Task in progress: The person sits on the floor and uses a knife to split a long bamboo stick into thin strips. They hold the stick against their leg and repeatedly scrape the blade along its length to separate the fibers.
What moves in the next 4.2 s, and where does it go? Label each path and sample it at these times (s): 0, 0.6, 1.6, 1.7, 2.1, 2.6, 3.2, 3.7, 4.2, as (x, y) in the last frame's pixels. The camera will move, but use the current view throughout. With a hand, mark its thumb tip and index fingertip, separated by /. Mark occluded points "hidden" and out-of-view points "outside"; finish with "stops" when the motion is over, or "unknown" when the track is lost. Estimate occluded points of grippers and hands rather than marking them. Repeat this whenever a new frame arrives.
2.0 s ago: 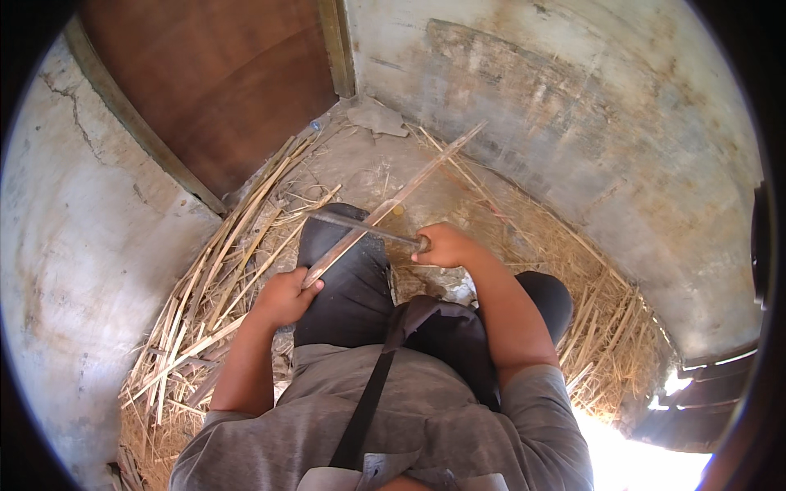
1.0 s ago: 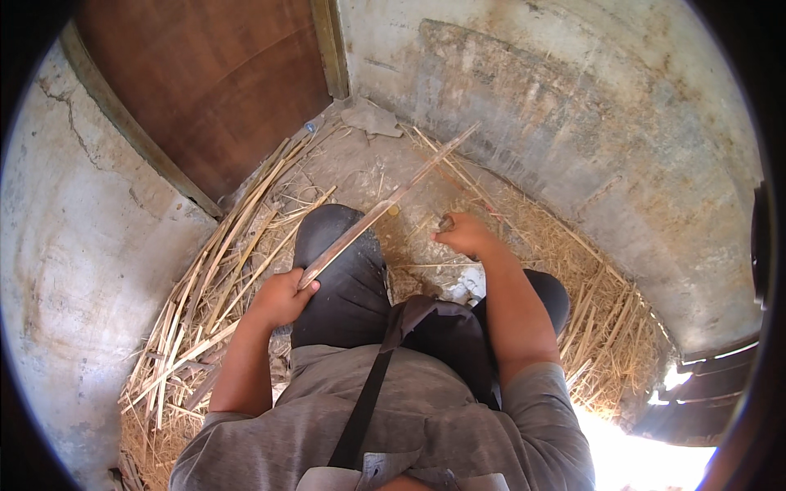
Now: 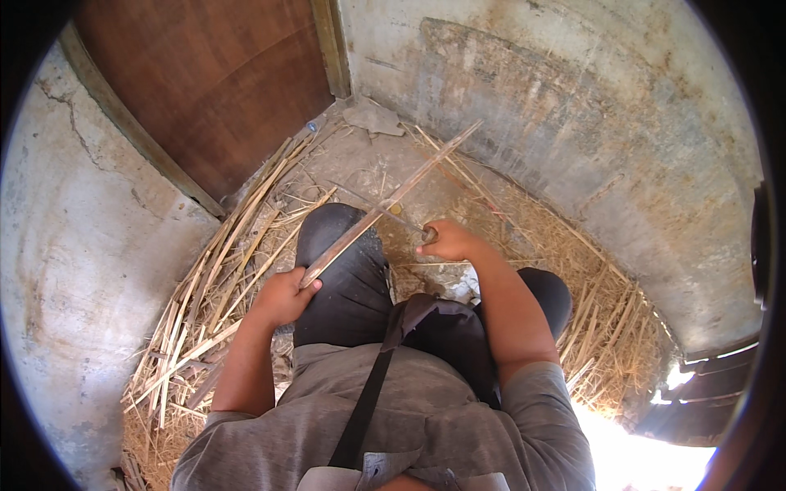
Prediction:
long-bladed knife: (386, 212) (380, 214) (396, 203) (406, 195) (409, 198) (405, 192) (414, 190) (405, 194) (387, 208)
right hand: (419, 252)/(427, 232) (419, 256)/(426, 236) (424, 245)/(434, 228) (427, 240)/(439, 223) (425, 242)/(439, 226) (425, 240)/(438, 225) (437, 234)/(447, 220) (428, 240)/(440, 226) (422, 248)/(430, 230)

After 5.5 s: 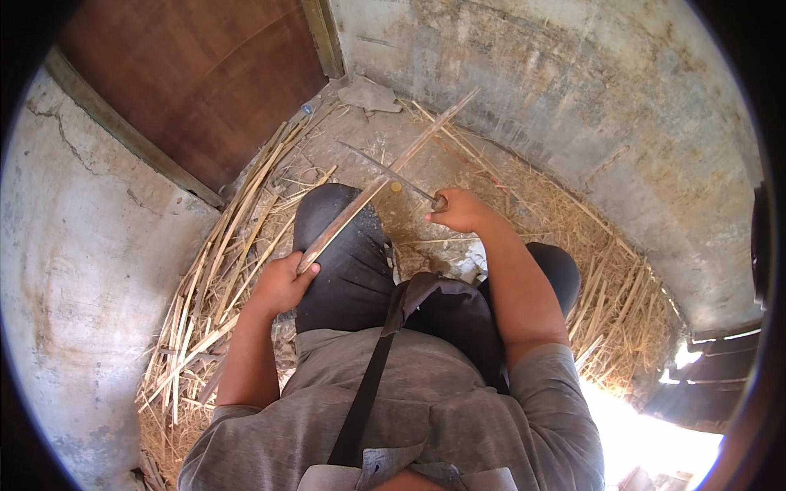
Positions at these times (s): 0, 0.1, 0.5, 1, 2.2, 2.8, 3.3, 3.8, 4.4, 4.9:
long-bladed knife: (393, 174) (395, 174) (390, 177) (377, 190) (362, 200) (403, 179) (413, 161) (409, 164) (402, 168) (400, 168)
right hand: (427, 220)/(438, 202) (426, 220)/(437, 201) (426, 220)/(437, 204) (424, 225)/(433, 207) (414, 237)/(416, 215) (426, 220)/(436, 201) (435, 209)/(448, 192) (430, 212)/(443, 197) (428, 218)/(438, 198) (426, 219)/(438, 200)

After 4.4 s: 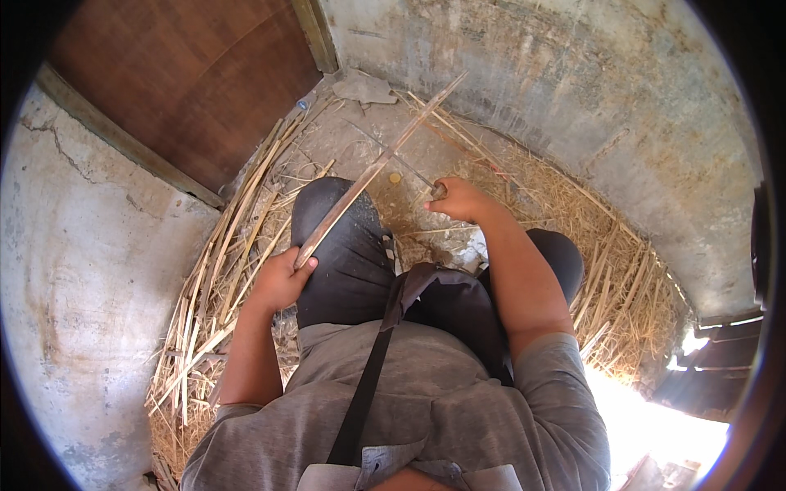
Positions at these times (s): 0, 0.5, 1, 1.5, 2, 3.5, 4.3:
long-bladed knife: (398, 158) (396, 159) (410, 162) (383, 185) (361, 194) (392, 164) (389, 164)
right hand: (426, 208)/(436, 187) (425, 209)/(436, 190) (431, 204)/(441, 184) (418, 217)/(425, 194) (415, 229)/(419, 210) (422, 209)/(434, 190) (421, 210)/(432, 190)

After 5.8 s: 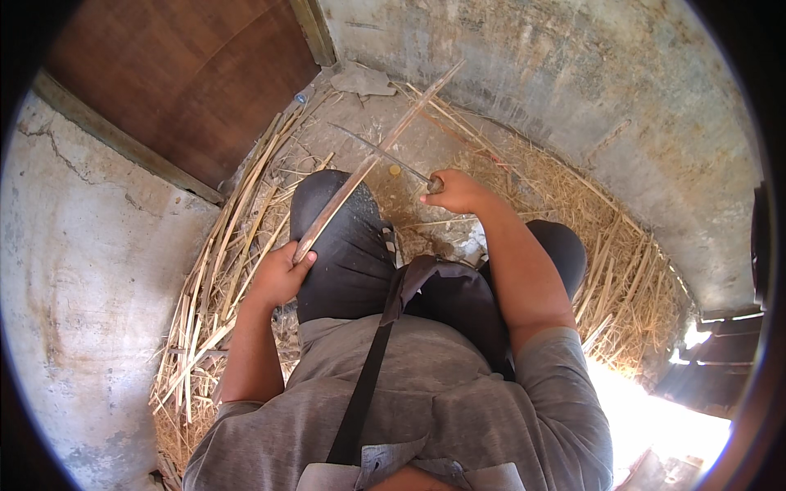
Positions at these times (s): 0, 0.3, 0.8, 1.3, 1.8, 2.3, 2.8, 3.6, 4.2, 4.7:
long-bladed knife: (387, 156) (390, 157) (387, 161) (373, 177) (380, 175) (401, 167) (416, 150) (410, 151) (406, 152) (388, 163)
right hand: (422, 202)/(433, 180) (421, 201)/(433, 183) (428, 200)/(435, 179) (422, 210)/(428, 191) (424, 208)/(432, 188) (422, 201)/(436, 188) (433, 186)/(447, 174) (430, 191)/(443, 175) (429, 194)/(441, 176) (423, 208)/(431, 185)

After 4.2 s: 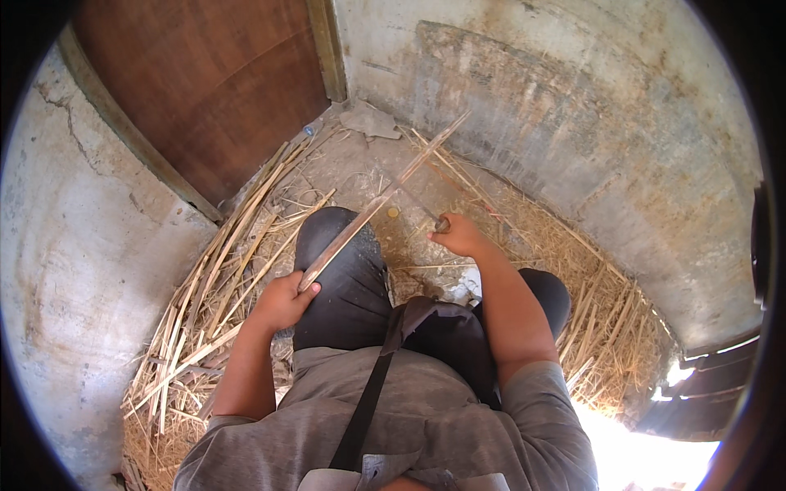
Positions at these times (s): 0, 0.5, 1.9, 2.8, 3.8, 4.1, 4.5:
long-bladed knife: (409, 198) (391, 206) (400, 193) (397, 197) (394, 196) (395, 194) (393, 204)

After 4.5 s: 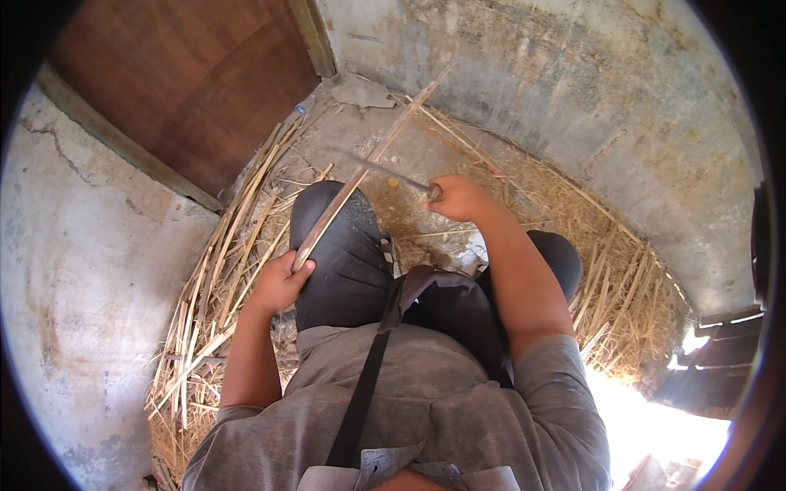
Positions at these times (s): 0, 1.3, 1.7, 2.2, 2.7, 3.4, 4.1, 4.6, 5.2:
long-bladed knife: (387, 172) (406, 180) (388, 179) (415, 168) (410, 165) (387, 173) (396, 160) stops
right hand: (425, 210)/(433, 192) (428, 210)/(437, 192) (421, 216)/(430, 197) (434, 200)/(447, 182) (430, 202)/(443, 185) (424, 212)/(432, 192) stops

